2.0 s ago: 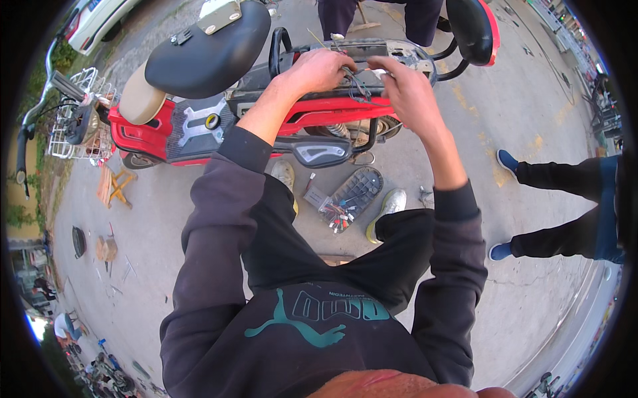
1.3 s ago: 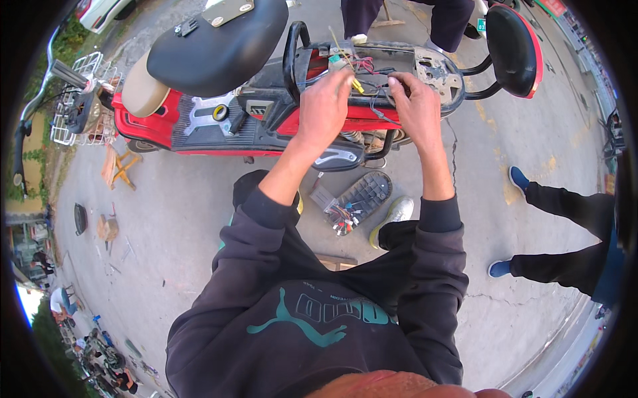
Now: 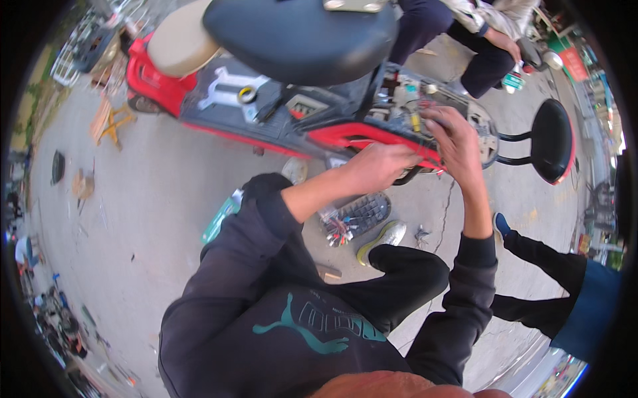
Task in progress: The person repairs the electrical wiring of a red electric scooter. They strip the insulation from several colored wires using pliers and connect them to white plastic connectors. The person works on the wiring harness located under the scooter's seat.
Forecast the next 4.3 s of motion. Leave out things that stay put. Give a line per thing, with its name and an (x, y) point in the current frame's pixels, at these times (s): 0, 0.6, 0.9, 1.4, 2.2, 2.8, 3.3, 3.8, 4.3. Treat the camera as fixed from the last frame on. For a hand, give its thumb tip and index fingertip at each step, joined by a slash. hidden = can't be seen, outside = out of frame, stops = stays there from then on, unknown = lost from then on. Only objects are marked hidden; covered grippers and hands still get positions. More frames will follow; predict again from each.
silver motor controller with colored wires and connectors: (334, 223) (334, 223) (334, 223) (334, 223) (353, 234) (352, 268) (342, 275) (342, 294) (307, 311)
left hand: (404, 171)/(418, 162) (407, 154)/(412, 145) (409, 155)/(408, 151) (357, 196)/(357, 187) (355, 207)/(346, 210) (358, 206)/(364, 220) (353, 214)/(359, 225) (353, 269)/(359, 260) (307, 306)/(313, 296)
right hand: (432, 124)/(427, 114) (419, 130)/(428, 128) (425, 120)/(431, 117) (438, 208)/(435, 203) (399, 222)/(401, 209) (429, 249)/(399, 222) (382, 267)/(387, 252) (385, 275)/(384, 266) (334, 301)/(330, 296)

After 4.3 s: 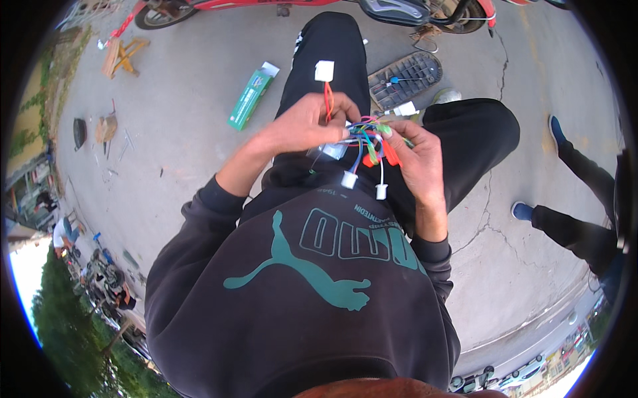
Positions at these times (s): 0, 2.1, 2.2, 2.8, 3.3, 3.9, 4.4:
silver motor controller with colored wires and connectors: (349, 147) (359, 132) (355, 133) (346, 123) (353, 128) (361, 124) (352, 110)
left hand: (348, 134)/(356, 123) (376, 109)/(375, 115) (373, 106)/(374, 114) (326, 110)/(316, 71) (367, 111)/(358, 54) (360, 107)/(368, 95) (352, 80)/(356, 90)
right hand: (385, 129)/(379, 127) (397, 90)/(383, 93) (398, 87)/(383, 92) (326, 94)/(330, 103) (336, 116)/(335, 101) (365, 44)/(363, 38) (416, 32)/(411, 24)

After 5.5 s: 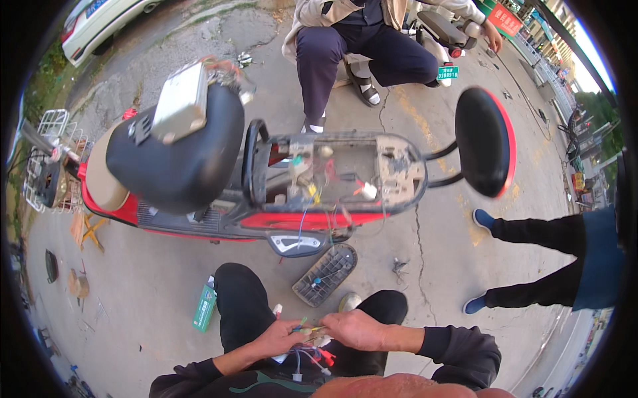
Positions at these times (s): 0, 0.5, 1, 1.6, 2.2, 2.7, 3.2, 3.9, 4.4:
silver motor controller with colored wires and connectors: (304, 348) outside hidden hidden hidden hidden hidden hidden (58, 334)
left hand: (309, 333)/(316, 327) outside/(320, 394) unknown
right hand: (325, 336)/(327, 326) (339, 392)/(338, 382) unknown

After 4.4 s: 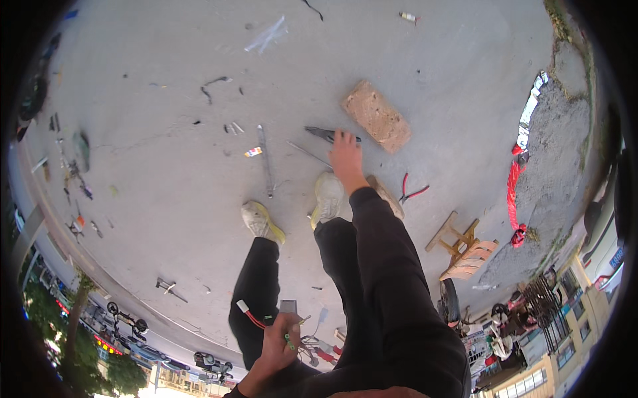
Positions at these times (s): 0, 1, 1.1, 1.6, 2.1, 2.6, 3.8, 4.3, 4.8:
silver motor controller with colored wires and connectors: (297, 333) outside outside outside outside outside (374, 380) (379, 361) (369, 365)
black pliers: (329, 134) (320, 361) (298, 357) (232, 356) (280, 371) (307, 374) (408, 368) stops
left hand: (296, 325)/(295, 320) outside outside outside outside outside (381, 374)/(380, 373) (385, 357)/(383, 356) (378, 363)/(376, 362)
right hand: (331, 149)/(340, 132) (300, 355)/(300, 346) (285, 351)/(283, 343) (229, 352)/(224, 351) (283, 368)/(278, 366) (309, 370)/(304, 370) (401, 366)/(406, 368) (397, 373)/(399, 376) (377, 394)/(382, 395)

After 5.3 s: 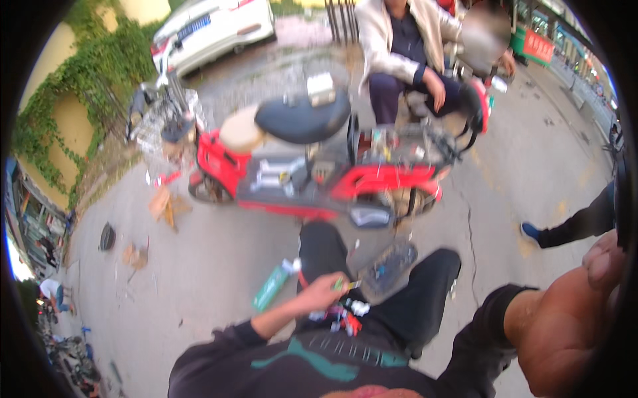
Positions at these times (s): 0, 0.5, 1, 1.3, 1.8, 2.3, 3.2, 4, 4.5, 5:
silver motor controller with colored wires and connectors: (337, 314) (339, 298) (344, 302) (356, 296) (364, 295) (364, 296) (369, 300) (369, 298) (364, 298) (371, 305)
left hand: (350, 287)/(346, 291) (353, 290)/(351, 292) (361, 275)/(356, 280) (368, 274)/(364, 278) (374, 282)/(375, 281) (374, 279)/(373, 278) (370, 291)/(373, 289) (375, 284)/(381, 279) (380, 288)/(380, 288) (381, 294)/(381, 300)

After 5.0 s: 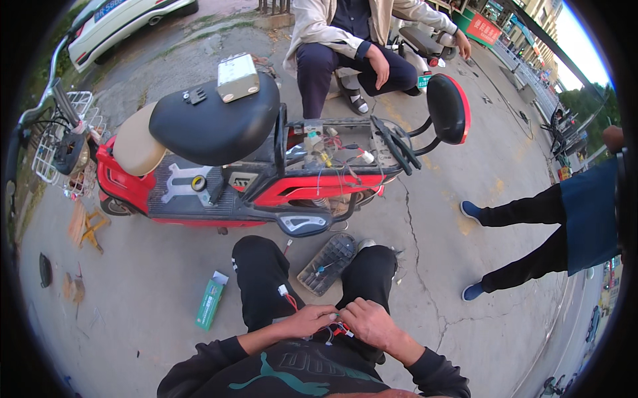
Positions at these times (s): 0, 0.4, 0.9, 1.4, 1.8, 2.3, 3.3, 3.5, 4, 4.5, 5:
silver motor controller with colored wires and connectors: (327, 330) (308, 327) (327, 330) (306, 327) (307, 326) (308, 327) (314, 323) (311, 326) (307, 320) (297, 303) (269, 239)
left hand: (335, 316)/(335, 320) (333, 316)/(333, 315) (331, 322)/(332, 321) (337, 321)/(335, 313) (335, 315)/(335, 302) (323, 310)/(323, 306) (318, 300)/(317, 296) (317, 299)/(321, 295) (308, 289)/(308, 293) (291, 269)/(293, 272) (281, 201)/(278, 208)
right hand: (346, 321)/(345, 315) (337, 315)/(341, 315) (342, 325)/(348, 322) (335, 313)/(339, 306) (339, 307)/(342, 295) (327, 298)/(331, 283) (337, 296)/(336, 292) (326, 296)/(325, 292) (317, 293)/(314, 293) (311, 306)/(305, 296) (355, 170)/(356, 158)

